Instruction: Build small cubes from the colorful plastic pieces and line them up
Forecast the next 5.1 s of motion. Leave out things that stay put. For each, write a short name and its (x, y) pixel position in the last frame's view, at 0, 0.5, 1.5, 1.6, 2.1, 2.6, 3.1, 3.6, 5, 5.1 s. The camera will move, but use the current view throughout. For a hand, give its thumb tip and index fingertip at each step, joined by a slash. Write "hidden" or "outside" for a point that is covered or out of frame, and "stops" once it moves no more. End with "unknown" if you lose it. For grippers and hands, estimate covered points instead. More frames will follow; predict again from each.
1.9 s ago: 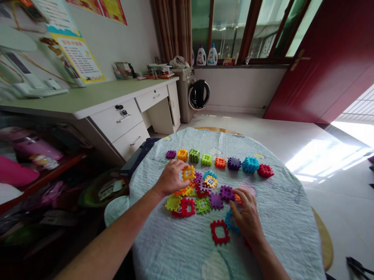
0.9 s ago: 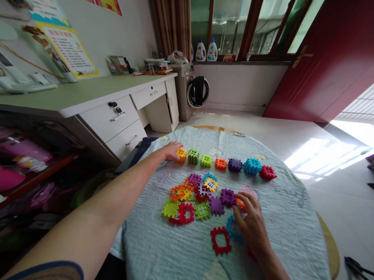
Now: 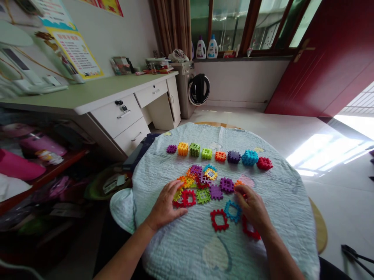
purple plastic lattice piece: hidden hidden hidden (202, 196) (199, 194) (199, 192) (216, 191) (218, 192) (172, 146) (172, 146)
left hand: (186, 209)/(184, 184) (180, 200)/(182, 190) (204, 196)/(207, 194) (203, 200)/(206, 195) (201, 202)/(201, 186) (197, 201)/(200, 186) (215, 202)/(217, 187) (215, 199)/(217, 189) (169, 153)/(175, 145) (170, 154)/(175, 146)
right hand: (237, 192)/(233, 190) (235, 193)/(231, 193) (236, 192)/(233, 184) (233, 192)/(232, 180) (229, 193)/(227, 181) (222, 196)/(221, 184) (232, 188)/(231, 181) (232, 188)/(232, 180) (228, 192)/(226, 187) (228, 192)/(226, 187)

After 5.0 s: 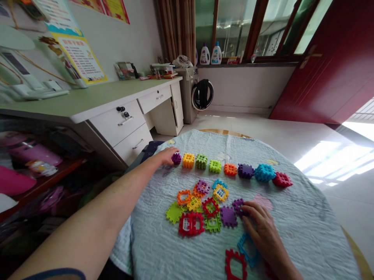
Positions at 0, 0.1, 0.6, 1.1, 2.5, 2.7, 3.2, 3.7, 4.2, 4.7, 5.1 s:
solid purple plastic piece: (228, 216) (228, 216) (228, 216) (228, 216) (228, 216) (228, 216) (228, 216) (228, 216) (229, 219) (228, 217) (208, 193)
orange plastic lattice piece: hidden hidden hidden hidden (251, 214) (245, 214) (242, 211) (245, 212) (246, 204) (245, 205) (247, 202)
green plastic lattice piece: (213, 222) (213, 222) (213, 222) (213, 222) (213, 222) (213, 222) (213, 222) (213, 222) (210, 218) (208, 214) (206, 211)
left hand: (173, 165)/(179, 155) (174, 166)/(180, 156) (175, 167)/(179, 160) (175, 167)/(180, 156) (193, 231)/(194, 212) (194, 231)/(194, 213) (193, 231)/(194, 212) (215, 239)/(215, 214) (235, 232)/(230, 210) (235, 230)/(229, 207) (215, 201)/(211, 185)
right hand: (244, 217)/(239, 210) (243, 216)/(239, 209) (243, 216)/(240, 209) (243, 216)/(240, 209) (247, 217)/(244, 209) (244, 219)/(240, 212) (243, 214)/(238, 206) (248, 223)/(238, 204) (246, 210)/(245, 197) (244, 211)/(241, 198) (247, 208)/(243, 195)

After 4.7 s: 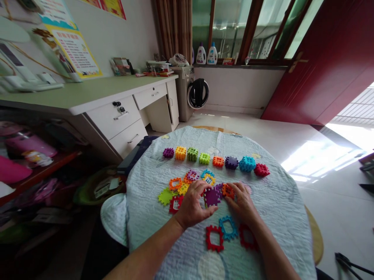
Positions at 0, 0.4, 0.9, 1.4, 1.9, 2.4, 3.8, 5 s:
solid purple plastic piece: (212, 198) (195, 178) (205, 207) (207, 208) (206, 210) (208, 210) (168, 151) (169, 153)
purple patterned plastic piece: (220, 190) (220, 190) (223, 189) (225, 194) (206, 206) (208, 206) (168, 148) (169, 150)
orange plastic lattice piece: (228, 191) (231, 189) (242, 188) stops
green plastic lattice piece: (195, 196) (193, 193) (185, 189) stops
left hand: (216, 207)/(212, 189) (200, 184)/(198, 171) (206, 216)/(209, 196) (208, 217)/(208, 200) (212, 223)/(207, 194) (210, 222)/(210, 199) (167, 155)/(170, 148) (168, 158)/(171, 152)
right hand: (226, 195)/(225, 185) (230, 193)/(228, 182) (232, 201)/(218, 183) (231, 204)/(220, 186) (210, 216)/(203, 205) (221, 200)/(215, 187) (221, 196)/(216, 188) (220, 196)/(217, 188)

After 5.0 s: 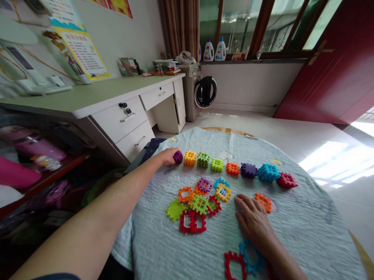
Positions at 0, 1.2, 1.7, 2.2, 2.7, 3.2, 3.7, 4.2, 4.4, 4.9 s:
green plastic lattice piece: (199, 204) (207, 211) (222, 228) (222, 228) (223, 230) (242, 213) (243, 219) (244, 218) (243, 217) (243, 215)
solid lime green plastic piece: (175, 209) hidden hidden hidden hidden (183, 213) (183, 213) (181, 212) (183, 211) (187, 208)
orange plastic frame piece: (185, 194) (193, 196) (200, 203) (205, 207) stops
left hand: (176, 164)/(180, 156) (196, 213)/(193, 194) (195, 212)/(195, 197) (190, 204)/(192, 197) (188, 200)/(190, 198) (181, 197)/(187, 196) (188, 202)/(190, 200) (175, 230)/(185, 204) (178, 222)/(186, 206) (178, 218)/(190, 203)
right hand: (238, 211)/(233, 200) (240, 210)/(232, 199) (240, 210)/(232, 199) (241, 213)/(233, 201) (224, 226)/(220, 208) (236, 212)/(237, 197) (244, 220)/(233, 204) (241, 222)/(236, 202) (240, 219)/(235, 203) (241, 219)/(236, 200)

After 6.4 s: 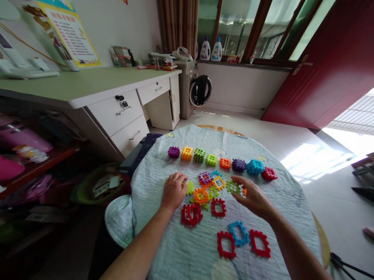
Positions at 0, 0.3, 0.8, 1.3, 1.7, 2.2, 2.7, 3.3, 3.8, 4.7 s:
orange plastic lattice piece: (244, 191) (244, 191) (244, 191) (244, 191) (244, 191) (248, 194) (247, 195) (247, 196) (246, 195) (249, 196)
green plastic lattice piece: (234, 187) (210, 157) (199, 153) stops
purple plastic window piece: (205, 179) (205, 179) (205, 179) (205, 179) (205, 179) (205, 179) (205, 178) (214, 184) (221, 200) (186, 188)
left hand: (186, 183)/(188, 181) (185, 183)/(187, 182) (184, 183)/(187, 182) (183, 183)/(186, 182) (184, 183)/(186, 182) (184, 182)/(186, 182) (202, 182)/(202, 173) (219, 196)/(220, 184) (223, 214)/(231, 196) (190, 193)/(193, 180)
right hand: (233, 193)/(230, 179) (208, 161)/(206, 153) (199, 155)/(198, 150) (224, 167)/(223, 162) (256, 196)/(254, 188) (247, 198)/(247, 188) (249, 200)/(245, 187) (248, 200)/(244, 188) (248, 202)/(243, 189) (235, 207)/(228, 203)

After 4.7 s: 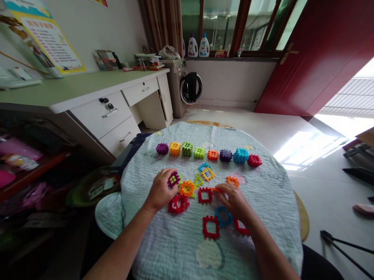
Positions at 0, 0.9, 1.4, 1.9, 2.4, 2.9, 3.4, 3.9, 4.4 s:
orange plastic lattice piece: (232, 182) (228, 185) (233, 182) (233, 183) (225, 166) (212, 152) stops
purple plastic window piece: (173, 180) (165, 177) stops
left hand: (175, 184)/(178, 172) (163, 179)/(167, 174) stops
right hand: (219, 193)/(213, 191) (226, 190)/(224, 177) (233, 186)/(230, 174) (234, 187)/(230, 174) (227, 172)/(222, 159) (214, 157)/(209, 146) (214, 157)/(210, 145) (224, 182)/(221, 174) (212, 183)/(207, 179)

